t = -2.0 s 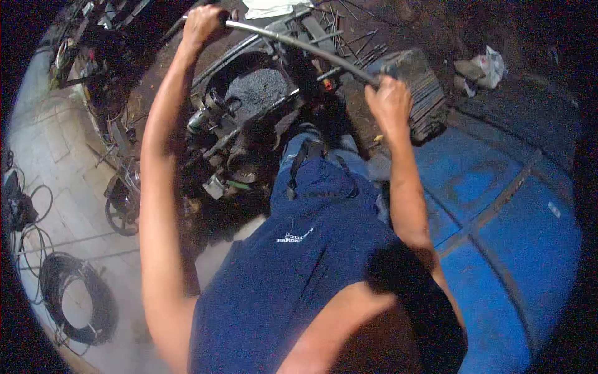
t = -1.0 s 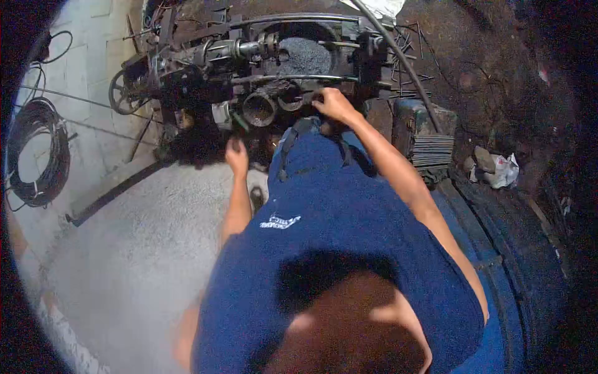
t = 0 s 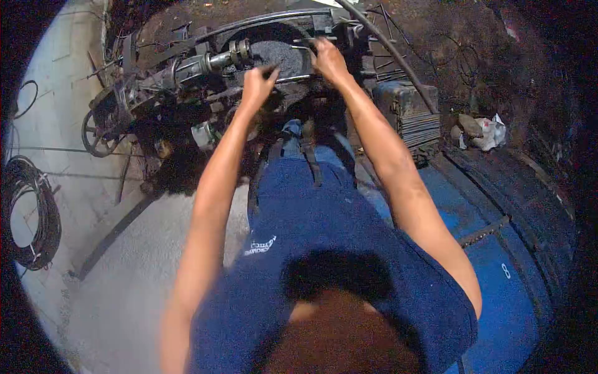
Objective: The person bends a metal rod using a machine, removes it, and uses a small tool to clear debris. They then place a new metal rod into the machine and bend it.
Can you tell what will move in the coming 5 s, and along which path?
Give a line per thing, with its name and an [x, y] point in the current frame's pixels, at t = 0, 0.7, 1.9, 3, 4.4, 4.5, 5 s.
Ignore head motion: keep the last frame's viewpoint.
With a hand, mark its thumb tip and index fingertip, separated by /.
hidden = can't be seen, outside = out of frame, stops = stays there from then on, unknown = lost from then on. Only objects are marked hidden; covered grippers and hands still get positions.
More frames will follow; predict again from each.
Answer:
short metal rod: [305, 41] [307, 39] [309, 40] [278, 107] hidden hidden hidden
small wooden-handled brush: hidden hidden hidden hidden [360, 109] [343, 108] [313, 85]
left hand: [278, 71]/[273, 64] [294, 41]/[291, 37] [297, 42]/[294, 38] [232, 126]/[223, 113] [252, 171]/[238, 166] [248, 168]/[233, 162] [203, 167]/[192, 161]
right hand: [311, 51]/[313, 40] [292, 81]/[296, 73] [316, 60]/[322, 51] [284, 106]/[285, 104] [370, 121]/[367, 124] [355, 118]/[353, 117] [313, 90]/[317, 94]

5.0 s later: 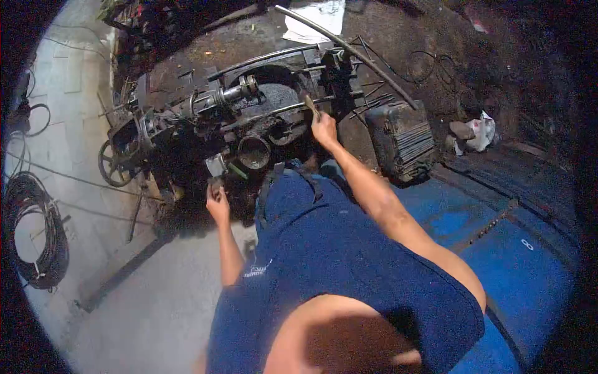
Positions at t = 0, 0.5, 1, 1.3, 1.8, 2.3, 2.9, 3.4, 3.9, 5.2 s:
small wooden-handled brush: [312, 107] [302, 86] [313, 103] [356, 128] hidden hidden hidden hidden hidden hidden
thin metal poking tool: hidden hidden hidden hidden hidden hidden [336, 124] [230, 179] [142, 153] [117, 176]
left hand: [221, 188]/[210, 184] [221, 178]/[210, 172] [228, 173]/[215, 167] [239, 182]/[226, 177] [252, 194]/[238, 190] [247, 189]/[237, 187] [207, 181]/[199, 178] [122, 184]/[118, 183] [101, 153]/[105, 161] [105, 166]/[116, 173]
right hand: [313, 110]/[316, 114] [305, 97]/[307, 102] [320, 111]/[320, 114] [358, 132]/[357, 131] [344, 107]/[348, 111] [345, 112]/[348, 117] [338, 136]/[343, 132] [222, 177]/[231, 169] [143, 165]/[147, 156] [119, 178]/[116, 176]

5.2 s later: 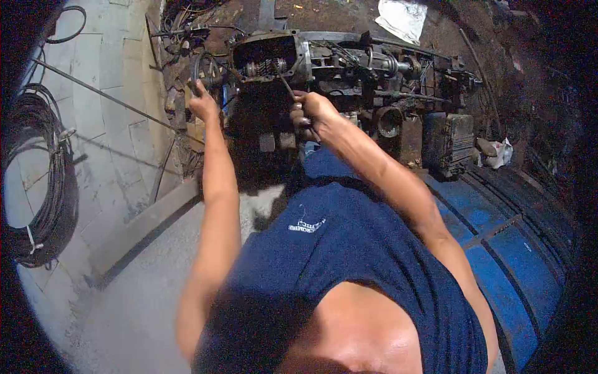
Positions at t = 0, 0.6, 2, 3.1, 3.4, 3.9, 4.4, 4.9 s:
spoked metal wheel: [207, 79] [207, 77] [222, 79] stops
left hand: [197, 82]/[205, 98] [198, 80]/[202, 95] [367, 136]/[368, 136] [417, 50]/[409, 46] [410, 48]/[403, 42] [413, 48]/[406, 41] [411, 48]/[401, 39] [410, 46]/[399, 41]
right hand: [297, 100]/[291, 94] [286, 97]/[285, 95] [451, 111]/[452, 111] [466, 75]/[465, 69] [454, 71]/[454, 66] [454, 68]/[450, 64] [456, 67]/[449, 64] [453, 71]/[450, 66]

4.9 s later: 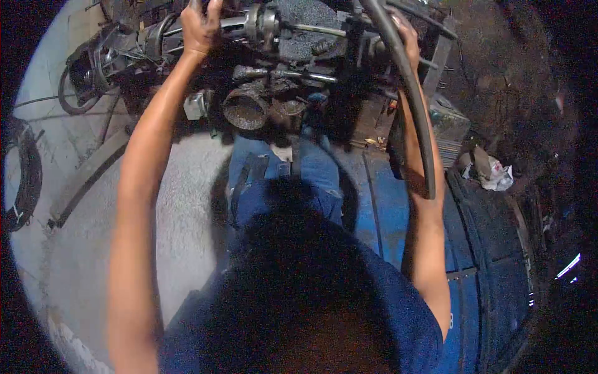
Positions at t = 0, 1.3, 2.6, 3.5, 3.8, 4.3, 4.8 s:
green switch lever: hidden hidden hidden hidden hidden [204, 143] [207, 126]
left hand: outside outside outside outside [208, 29]/[188, 5] [195, 147]/[189, 141] [220, 135]/[209, 130]
right hand: [393, 34]/[392, 22] [389, 15]/[377, 12] [383, 11]/[369, 14] [387, 6]/[382, 7] [413, 16]/[420, 8] [388, 60]/[401, 35] [388, 70]/[400, 48]

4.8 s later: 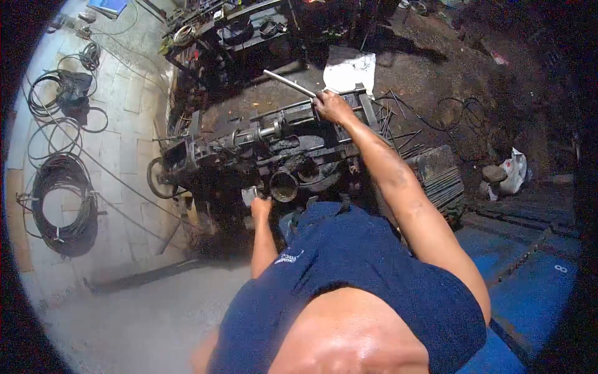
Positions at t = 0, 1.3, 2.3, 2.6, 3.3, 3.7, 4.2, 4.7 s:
right hand: [315, 100]/[319, 95] [321, 104]/[329, 103] stops

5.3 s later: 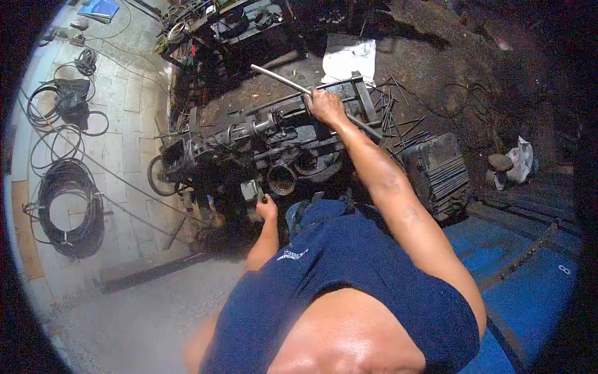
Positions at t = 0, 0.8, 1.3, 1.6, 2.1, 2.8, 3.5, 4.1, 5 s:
long metal handle bar: [319, 97] [315, 97] [306, 90] [304, 90] [301, 89] [301, 91] [305, 92] stops
right hand: [307, 97]/[316, 96] [304, 95]/[315, 96] [287, 90]/[302, 91] [288, 89]/[302, 90] [288, 91]/[297, 86] [286, 90]/[299, 89] [295, 98]/[298, 86] [298, 99]/[302, 86] [299, 99]/[302, 89]

